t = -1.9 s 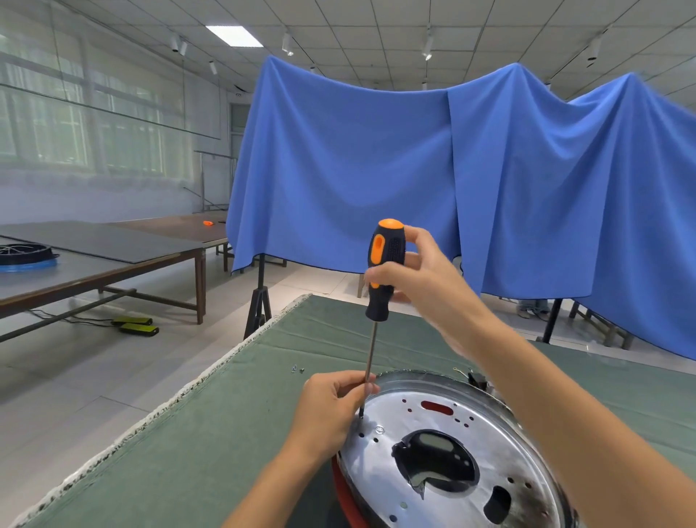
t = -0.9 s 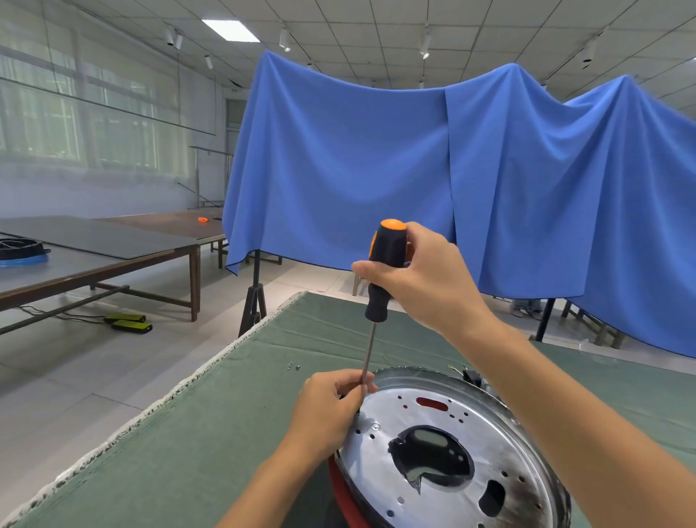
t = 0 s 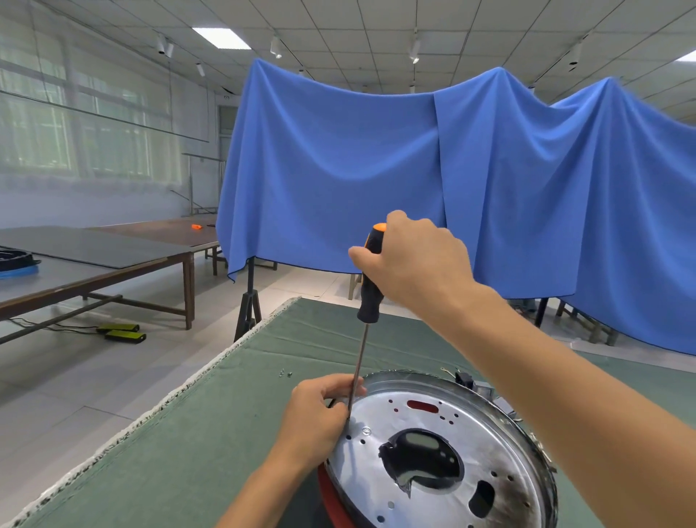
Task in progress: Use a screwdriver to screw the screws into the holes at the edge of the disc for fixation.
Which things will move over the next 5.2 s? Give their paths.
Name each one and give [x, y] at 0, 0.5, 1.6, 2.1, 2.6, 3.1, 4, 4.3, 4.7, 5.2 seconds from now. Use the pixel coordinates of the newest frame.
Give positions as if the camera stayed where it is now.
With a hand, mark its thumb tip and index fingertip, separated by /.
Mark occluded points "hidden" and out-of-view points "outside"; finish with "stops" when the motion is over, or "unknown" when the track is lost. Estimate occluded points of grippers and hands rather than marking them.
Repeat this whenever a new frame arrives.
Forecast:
left hand: [340, 405]/[369, 387] [331, 420]/[357, 383] [330, 426]/[361, 389] [330, 425]/[362, 385] [330, 424]/[362, 388] [331, 426]/[365, 394] [330, 424]/[366, 396] [330, 423]/[367, 395] [330, 424]/[366, 397] [358, 434]/[356, 395]
right hand: [360, 243]/[389, 247] [340, 259]/[366, 255] [361, 262]/[368, 256] [368, 256]/[378, 253] [367, 262]/[381, 262] [366, 259]/[381, 261] [352, 276]/[369, 264] [361, 265]/[382, 259] [356, 267]/[381, 254] [361, 258]/[392, 239]

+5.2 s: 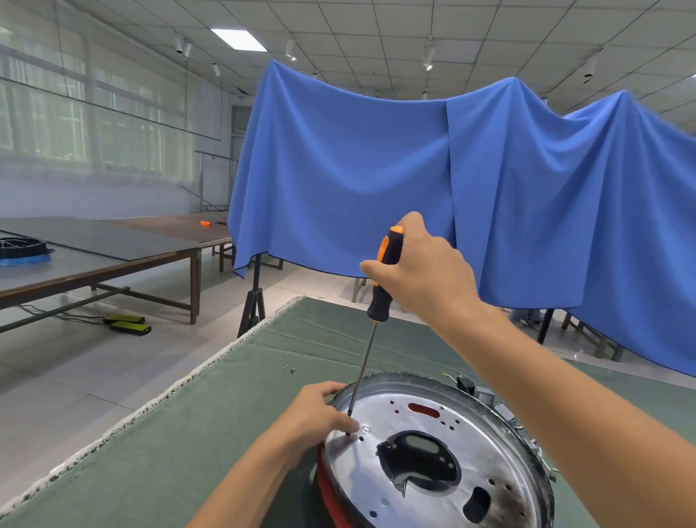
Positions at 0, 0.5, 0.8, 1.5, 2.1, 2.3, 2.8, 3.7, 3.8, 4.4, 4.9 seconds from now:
black and orange screwdriver: [383, 296] [386, 295] [385, 294] [385, 289] [381, 294] [390, 296] [388, 290] [492, 288] [485, 286] [417, 347] [421, 353]
round metal disc with red base: [433, 462] [434, 463] [434, 465] [439, 487] [433, 482] [434, 479] [439, 488] [436, 490] [430, 475] stops
left hand: [358, 431]/[357, 393] [357, 431]/[362, 403] [356, 433]/[363, 408] [355, 433]/[361, 417] [357, 437]/[379, 383] [359, 435]/[377, 383] [357, 434]/[376, 387] [364, 408]/[362, 402] [340, 381]/[338, 402] [295, 366]/[291, 369] [297, 362]/[305, 370]
right hand: [368, 258]/[399, 240] [378, 284]/[386, 294] [376, 280]/[386, 291] [374, 274]/[383, 285] [363, 276]/[373, 297] [378, 278]/[382, 295] [378, 272]/[381, 287] [472, 276]/[476, 288] [463, 276]/[463, 287] [399, 357]/[400, 341] [402, 363]/[402, 346]

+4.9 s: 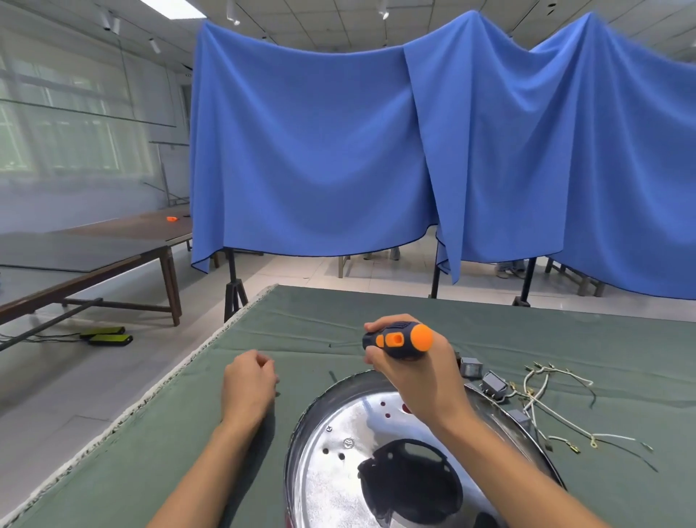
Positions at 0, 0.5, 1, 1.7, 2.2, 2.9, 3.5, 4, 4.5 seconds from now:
black and orange screwdriver: [391, 341] [462, 326] [448, 321] [445, 326] [440, 328] [443, 310] [509, 298] [544, 335] [504, 339]
round metal disc with red base: [418, 468] [418, 468] [418, 468] [418, 468] [418, 468] [418, 468] [418, 468] [411, 485] outside
small screw: hidden hidden [287, 349] [292, 348] [289, 348] [292, 343] [339, 337] [412, 344] [389, 348]
left hand: [264, 364]/[274, 371] [300, 333]/[299, 334] [290, 349]/[295, 354] [296, 352]/[303, 350] [293, 351]/[299, 349] [297, 342]/[301, 342] [334, 344]/[355, 353] [379, 388]/[370, 373] [373, 430]/[357, 450]
right hand: [373, 354]/[369, 336] [440, 312]/[436, 318] [438, 303]/[429, 313] [432, 307]/[425, 321] [426, 312]/[418, 321] [426, 290]/[415, 308] [483, 280]/[477, 294] [504, 320]/[507, 328] [471, 326]/[473, 335]

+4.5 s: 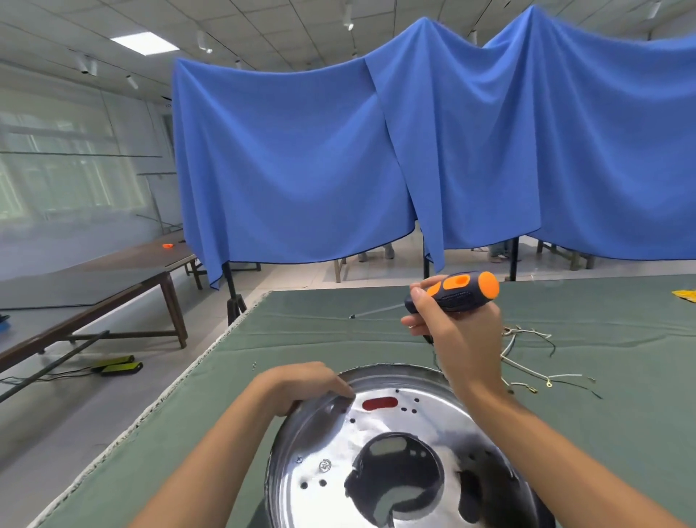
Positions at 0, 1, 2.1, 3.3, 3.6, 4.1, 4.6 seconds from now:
black and orange screwdriver: [440, 296] [426, 291] [400, 283] [366, 324] [366, 324] [363, 321] [363, 308]
round metal disc with red base: [402, 463] [389, 397] [363, 380] [352, 355] stops
small screw: [352, 317] [353, 233] [316, 230] [259, 315] stops
left hand: [355, 392]/[341, 407] [316, 344]/[321, 350] [305, 360]/[299, 327] [295, 356]/[280, 329] [295, 355]/[280, 329] [295, 353]/[277, 324] [294, 356]/[275, 324]
right hand: [415, 290]/[416, 296] [403, 295]/[408, 270] [374, 287]/[379, 257] [344, 325]/[340, 305] [344, 327]/[340, 303] [343, 322]/[337, 303] [340, 312]/[338, 302]

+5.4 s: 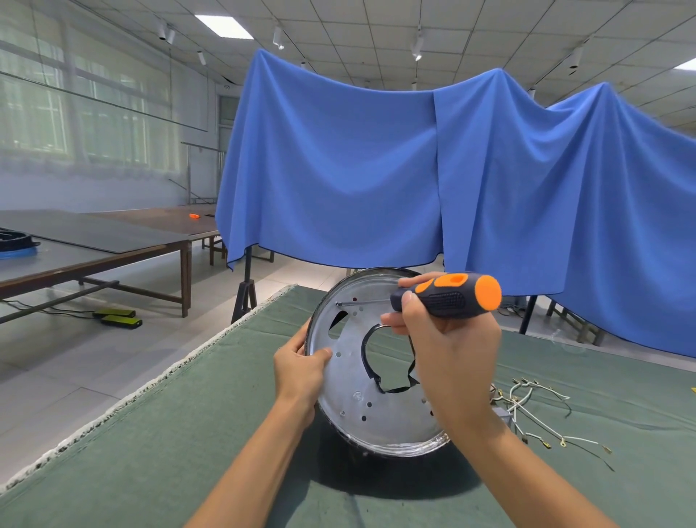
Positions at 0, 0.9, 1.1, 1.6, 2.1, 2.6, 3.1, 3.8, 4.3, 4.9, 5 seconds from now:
black and orange screwdriver: [433, 298] [414, 223] [405, 235] [411, 273] [447, 287] [448, 291] [458, 290] [447, 287] stops
round metal disc with red base: [390, 364] [420, 393] [428, 412] [441, 461] [438, 470] [434, 458] [434, 458] [434, 458] [434, 458] [436, 441] [436, 442]
small screw: [338, 304] [364, 315] [376, 332] [413, 384] [412, 393] [418, 393] [421, 392] [425, 388] [418, 388] stops
left hand: [332, 352]/[325, 319] [345, 363]/[348, 336] [352, 376]/[363, 355] [371, 405]/[370, 393] [372, 407]/[367, 400] [429, 362]/[431, 359] [440, 356]/[436, 360] [428, 352]/[427, 368] [410, 375]/[418, 383] stops
right hand: [407, 295]/[403, 291] [374, 211]/[403, 219] [381, 241]/[397, 240] [392, 266]/[418, 259] [436, 283]/[442, 288] [416, 270]/[455, 297] [429, 280]/[464, 286] [429, 262]/[436, 271] [428, 254]/[437, 259] [437, 240]/[445, 227] [436, 240]/[448, 206]

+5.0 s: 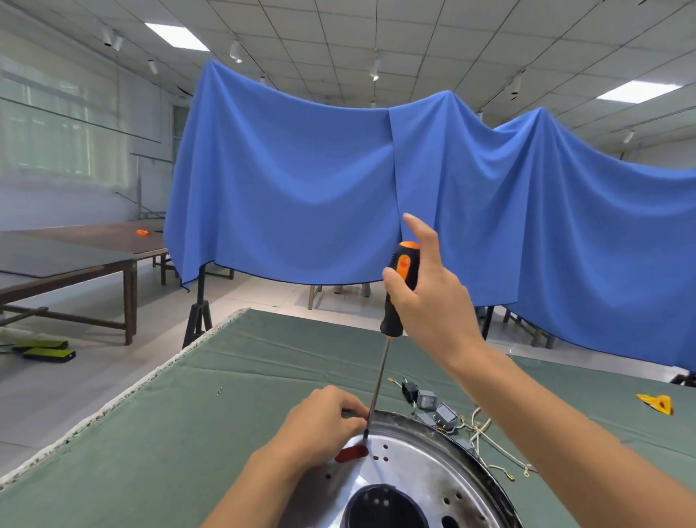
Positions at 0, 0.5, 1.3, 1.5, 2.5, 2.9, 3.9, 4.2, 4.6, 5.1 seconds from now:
black and orange screwdriver: [396, 316] [400, 319] [397, 324] [397, 324] [402, 320] [401, 320] [394, 316] [400, 315] [424, 292] [372, 417]
round metal disc with red base: [396, 489] [393, 490] [394, 493] [394, 494] [392, 494] [394, 494] [392, 496] [396, 494] [395, 493] [371, 500]
left hand: [363, 419]/[374, 420] [336, 409]/[362, 401] [341, 409]/[364, 403] [342, 409]/[363, 402] [345, 409]/[365, 402] [346, 409]/[364, 400] [370, 436]/[379, 400] [374, 459]/[391, 392] [347, 417]/[354, 392] [294, 396]/[298, 422]
right hand: [384, 266]/[396, 229] [391, 251]/[424, 265] [391, 293]/[398, 289] [376, 286]/[401, 285] [387, 290]/[397, 274] [386, 291]/[401, 286] [380, 288]/[401, 275] [388, 315]/[387, 334] [399, 306]/[401, 313] [370, 418]/[363, 402]

